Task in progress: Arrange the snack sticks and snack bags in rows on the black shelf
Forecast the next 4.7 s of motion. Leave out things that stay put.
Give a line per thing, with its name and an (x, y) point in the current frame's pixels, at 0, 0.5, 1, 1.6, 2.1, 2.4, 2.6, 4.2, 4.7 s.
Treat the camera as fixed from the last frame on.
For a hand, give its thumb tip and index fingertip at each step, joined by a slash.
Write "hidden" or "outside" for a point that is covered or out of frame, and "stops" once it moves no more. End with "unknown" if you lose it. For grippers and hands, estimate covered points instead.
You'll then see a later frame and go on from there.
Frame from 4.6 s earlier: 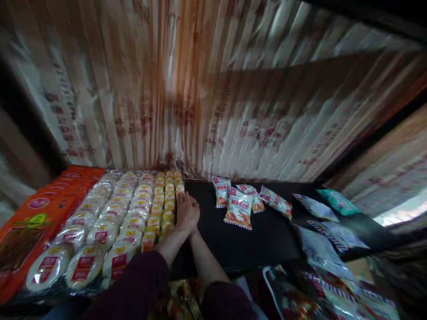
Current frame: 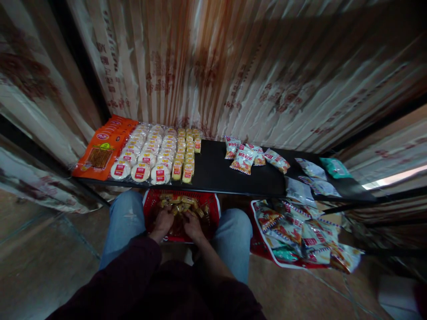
left hand: (173, 213)/(174, 211) (174, 221)/(177, 214) (173, 222)/(178, 213) (181, 218)/(181, 212) (182, 214)/(182, 213) unknown

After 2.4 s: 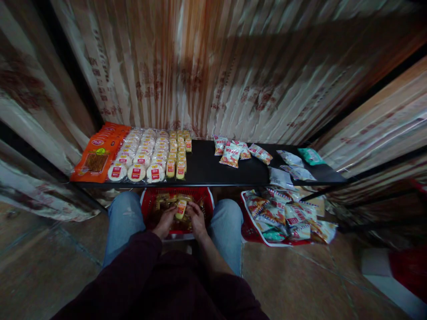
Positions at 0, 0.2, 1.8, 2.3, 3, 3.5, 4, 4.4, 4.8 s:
yellow snack stick pack with red label: (181, 208) (183, 207) (176, 207) (177, 205) (178, 203) (186, 204) (199, 185) (202, 164) (199, 154)

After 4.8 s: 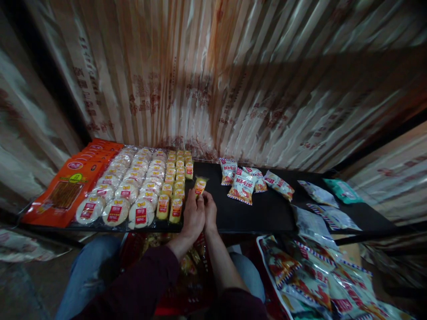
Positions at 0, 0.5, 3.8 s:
yellow snack stick pack with red label: (199, 187) (193, 178) (190, 177)
left hand: (202, 199)/(199, 192) (208, 187)/(205, 176) (202, 195)/(196, 186)
right hand: (200, 197)/(199, 193) (195, 189)/(192, 184) (198, 189)/(194, 181)

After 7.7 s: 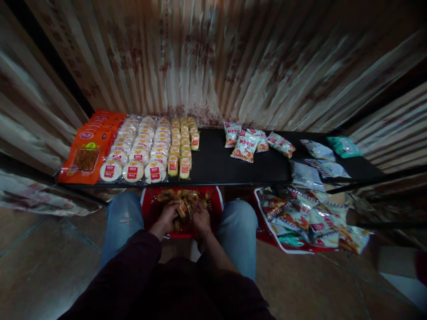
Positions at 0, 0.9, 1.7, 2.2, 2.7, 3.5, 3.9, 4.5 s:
yellow snack stick pack with red label: (181, 210) (183, 212) (184, 215) (182, 211) (185, 210) (202, 196) (207, 180) (209, 162)
left hand: (180, 207)/(181, 203) (182, 208)/(178, 204) (184, 210)/(182, 209) (179, 210)/(180, 210) (184, 211)/(187, 210) (199, 199)/(195, 194) (203, 188)/(203, 181) (208, 175)/(206, 166)

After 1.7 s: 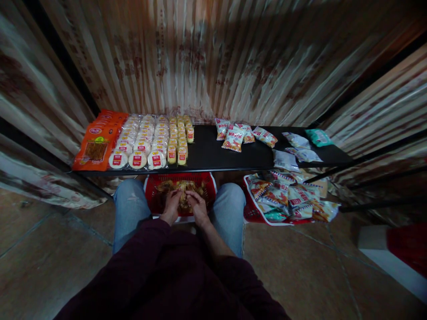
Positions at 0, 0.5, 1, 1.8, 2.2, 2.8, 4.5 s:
yellow snack stick pack with red label: (183, 195) (181, 192) (183, 191) (197, 177) (201, 163) (202, 151) (193, 139)
left hand: (183, 191)/(181, 191) (179, 193)/(180, 192) (183, 193)/(185, 191) (195, 178)/(192, 176) (198, 168)/(198, 163) (202, 159)/(201, 153) (202, 147)/(199, 141)
right hand: (188, 196)/(186, 193) (188, 194)/(186, 192) (191, 192)/(188, 190) (197, 185)/(200, 175) (203, 170)/(202, 165) (206, 155)/(204, 151) (196, 145)/(196, 140)

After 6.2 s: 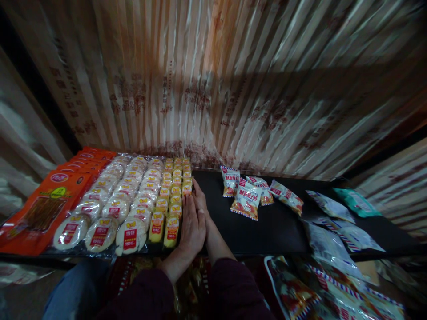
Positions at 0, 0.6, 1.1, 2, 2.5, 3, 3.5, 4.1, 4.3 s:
yellow snack stick pack with red label: hidden hidden hidden hidden hidden (166, 279) (177, 297) stops
left hand: (199, 211)/(192, 197) (202, 221)/(195, 205) (202, 302)/(199, 264) unknown
right hand: (189, 191)/(190, 178) (194, 202)/(195, 192) (195, 262)/(186, 248) (163, 285)/(161, 264) (159, 291)/(154, 270) (176, 291)/(174, 274) outside/(186, 292) outside/(186, 299) outside/(186, 297)

